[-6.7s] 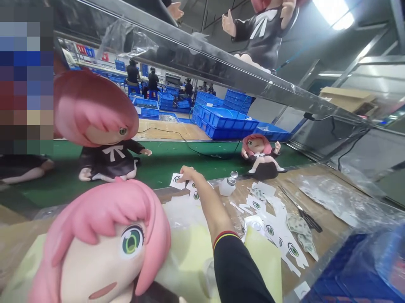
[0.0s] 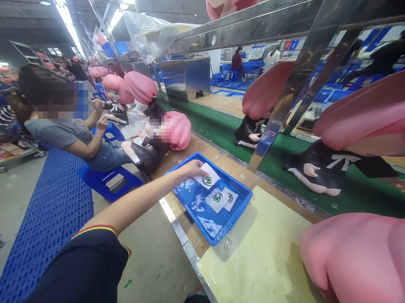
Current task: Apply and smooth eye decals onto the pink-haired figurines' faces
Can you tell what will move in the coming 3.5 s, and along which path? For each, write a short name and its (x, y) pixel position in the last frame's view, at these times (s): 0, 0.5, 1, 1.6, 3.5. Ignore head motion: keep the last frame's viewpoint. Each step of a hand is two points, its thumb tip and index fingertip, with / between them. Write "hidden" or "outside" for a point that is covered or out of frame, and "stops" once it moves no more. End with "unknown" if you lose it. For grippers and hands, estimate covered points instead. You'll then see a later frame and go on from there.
green eye decal: (208, 179) (225, 195) (228, 197) (225, 194) hidden
white backing paper: (206, 176) (225, 193) (226, 194) (227, 193) hidden
left hand: (209, 170)/(207, 169) (232, 187)/(231, 168) (231, 189)/(227, 171) (229, 183)/(225, 169) outside

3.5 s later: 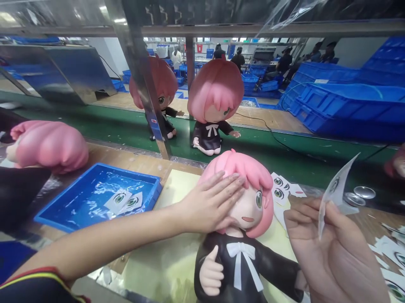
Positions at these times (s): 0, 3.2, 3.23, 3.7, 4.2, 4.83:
green eye decal: (333, 185) hidden hidden hidden (229, 230) (234, 231)
white backing paper: (334, 194) hidden hidden hidden (246, 227) (251, 224)

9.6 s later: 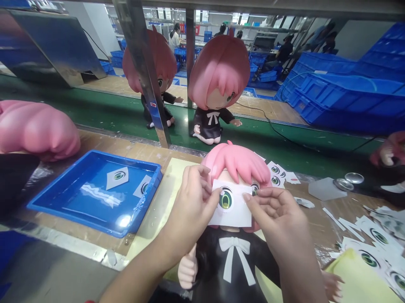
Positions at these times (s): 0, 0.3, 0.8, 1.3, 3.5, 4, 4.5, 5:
green eye decal: (226, 199) (225, 194) (225, 188) (223, 187) (237, 195) (236, 196) (238, 196) (241, 197)
left hand: (217, 187)/(211, 175) (216, 183)/(214, 172) (217, 178)/(219, 170) (214, 182)/(224, 172) (225, 231)/(227, 209) (233, 221)/(234, 207) (230, 220)/(236, 207) (240, 223)/(235, 191)

